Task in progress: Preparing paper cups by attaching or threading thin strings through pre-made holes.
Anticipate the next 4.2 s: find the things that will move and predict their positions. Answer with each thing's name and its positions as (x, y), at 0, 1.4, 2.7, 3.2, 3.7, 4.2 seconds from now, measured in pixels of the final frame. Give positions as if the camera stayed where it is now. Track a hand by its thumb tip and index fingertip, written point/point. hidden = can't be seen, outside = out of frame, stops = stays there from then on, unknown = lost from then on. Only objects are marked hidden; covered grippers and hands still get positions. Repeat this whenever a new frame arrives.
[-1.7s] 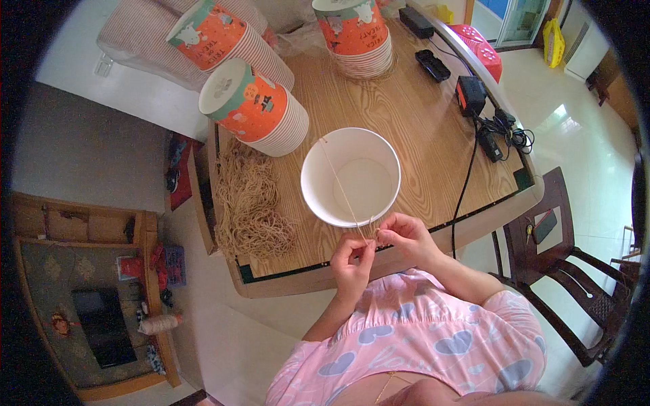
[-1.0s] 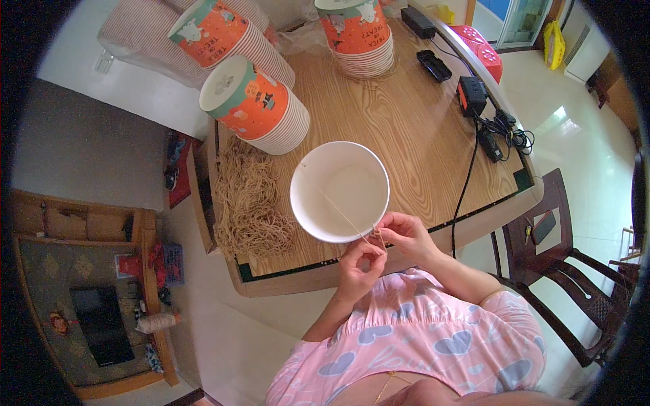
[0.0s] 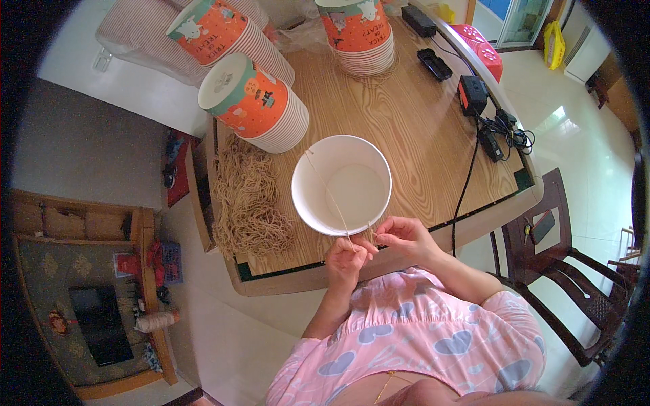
left hand: (364, 251)/(359, 252) (361, 235)/(362, 232) stops
right hand: (380, 238)/(378, 238) (375, 241)/(376, 242) (376, 238)/(375, 232) (378, 241)/(378, 238) (378, 227)/(368, 227) (372, 227)/(366, 227)

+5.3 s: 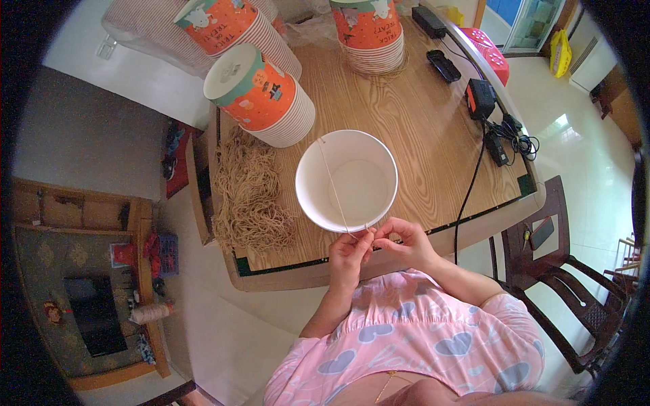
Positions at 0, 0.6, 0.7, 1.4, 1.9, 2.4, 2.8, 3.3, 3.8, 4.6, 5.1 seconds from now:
orange Halloween paper cup: (346, 181) (347, 178) (347, 178) (350, 181) (345, 181) (333, 196) (335, 183) (334, 182) (326, 202) stops
thin twine string: (336, 195) (338, 193) (338, 193) (339, 194) (336, 195) (334, 224) (323, 208) (321, 205) (324, 232) stops
left hand: (369, 235)/(368, 232) (368, 232)/(368, 232) (368, 232)/(369, 232) (364, 242)/(358, 230) (359, 241)/(357, 237) (368, 254)/(369, 257) (372, 238)/(370, 232) (365, 239)/(363, 231) (379, 252)/(376, 259) (371, 247)/(373, 250) (374, 247)/(375, 250)
right hand: (378, 243)/(378, 239) (380, 249)/(381, 245) (380, 249)/(382, 245) (380, 243)/(376, 237) (369, 241)/(368, 239) (379, 224)/(378, 224) (377, 230)/(376, 226) (374, 224)/(370, 224) (374, 221)/(372, 226) (376, 220)/(373, 223) (372, 224)/(372, 227)

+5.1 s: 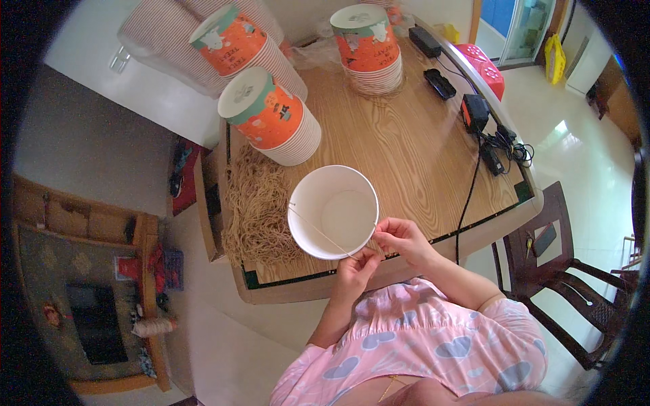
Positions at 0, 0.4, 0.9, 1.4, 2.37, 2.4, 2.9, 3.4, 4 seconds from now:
orange Halloween paper cup: (333, 212) (338, 211) (338, 208) (338, 208) (339, 208) (339, 208) (333, 201) (372, 186) (395, 180)
thin twine string: (330, 240) (329, 240) (330, 227) (331, 227) (333, 227) (333, 227) (319, 219) (356, 190) (383, 162)
left hand: (378, 256)/(380, 260) (379, 255)/(381, 254) (365, 251)/(374, 261) (366, 250)/(373, 248) (366, 260)/(367, 270) (366, 260)/(367, 270) (343, 249)/(348, 247) (335, 230)/(335, 222) (361, 213)/(359, 205)
right hand: (376, 234)/(376, 237) (375, 244)/(376, 247) (372, 244)/(368, 246) (372, 246)/(370, 247) (373, 243)/(370, 247) (373, 243)/(370, 246) (353, 248)/(337, 239) (343, 237)/(327, 226) (360, 185)/(363, 183)

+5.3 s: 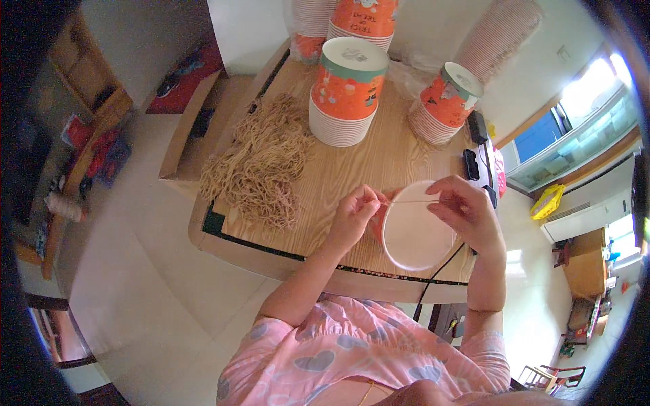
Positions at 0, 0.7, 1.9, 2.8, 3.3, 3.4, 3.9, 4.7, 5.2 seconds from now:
orange Halloween paper cup: (416, 225) (414, 238) (410, 242) (409, 243) (413, 242) (415, 239) (413, 245) (423, 200) (490, 73)
thin twine string: (416, 202) (400, 205) (395, 209) (394, 211) (393, 205) (394, 203) (435, 195) hidden hidden
left hand: (378, 201)/(377, 205) (389, 205)/(391, 206) (386, 217)/(389, 216) (384, 219)/(386, 218) (389, 217)/(385, 216) (395, 221)/(387, 215) (376, 221)/(373, 217) (374, 218)/(374, 202) (392, 224)/(394, 211)
right hand: (433, 208)/(435, 195) (392, 183)/(394, 184) (387, 191)/(388, 190) (384, 192)/(386, 191) (391, 194)/(393, 191) (395, 192)/(397, 189) (442, 195)/(442, 192) (465, 184)/(457, 162) (526, 97)/(526, 79)

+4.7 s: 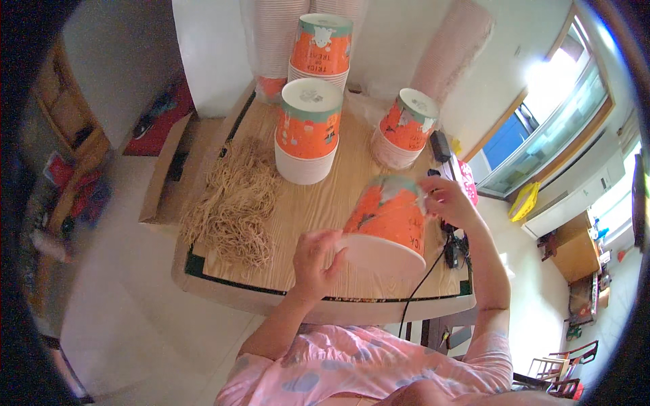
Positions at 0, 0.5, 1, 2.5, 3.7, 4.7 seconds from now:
orange Halloween paper cup: (386, 225) (442, 94) (423, 101) (410, 120) stops
orange Halloween paper cup: (309, 118) (309, 118) (309, 118) (309, 118) (309, 120) (328, 113)
left hand: (341, 248)/(339, 233) (363, 251)/(363, 239) (367, 261)/(368, 253) (368, 264)/(367, 259) (277, 152)/(273, 151) (280, 128)/(278, 128)
right hand: (427, 204)/(417, 185) (480, 110)/(478, 93) (455, 109)/(452, 96) (431, 137)/(434, 117) (344, 144)/(342, 141) (360, 120)/(351, 114)

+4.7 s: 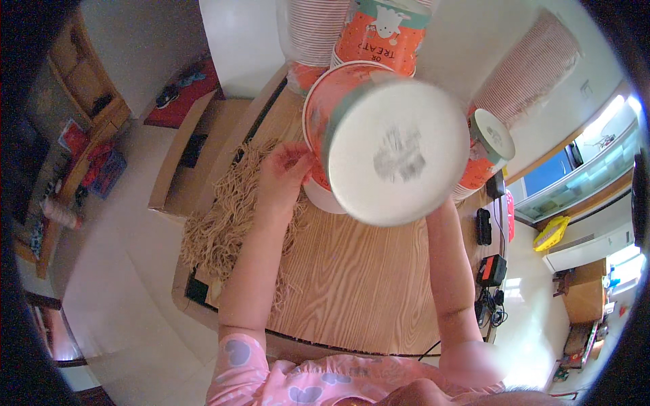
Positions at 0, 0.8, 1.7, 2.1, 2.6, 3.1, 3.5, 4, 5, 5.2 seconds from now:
orange Halloween paper cup: (384, 144) (364, 306) (380, 331) (387, 355) (392, 361) (394, 351) (408, 351) (398, 350) (419, 322) (419, 322)
thin twine string: hidden hidden hidden hidden hidden hidden hidden hidden (286, 279) (231, 248)
left hand: (313, 151)/(309, 149) (307, 294)/(323, 283) (333, 326)/(335, 308) (352, 373)/(354, 380) (363, 381)/(353, 385) (364, 366)/(366, 368) (374, 361)/(378, 362) (347, 339)/(343, 322) (293, 276)/(288, 275) (169, 203)/(173, 206)
right hand: (420, 150)/(409, 136) (409, 320)/(413, 296) (423, 333)/(426, 313) (384, 380)/(393, 368) (383, 383)/(390, 382) (385, 376)/(392, 364) (390, 374)/(399, 360) (428, 330)/(431, 320) (457, 352)/(461, 348) (450, 354)/(454, 350)

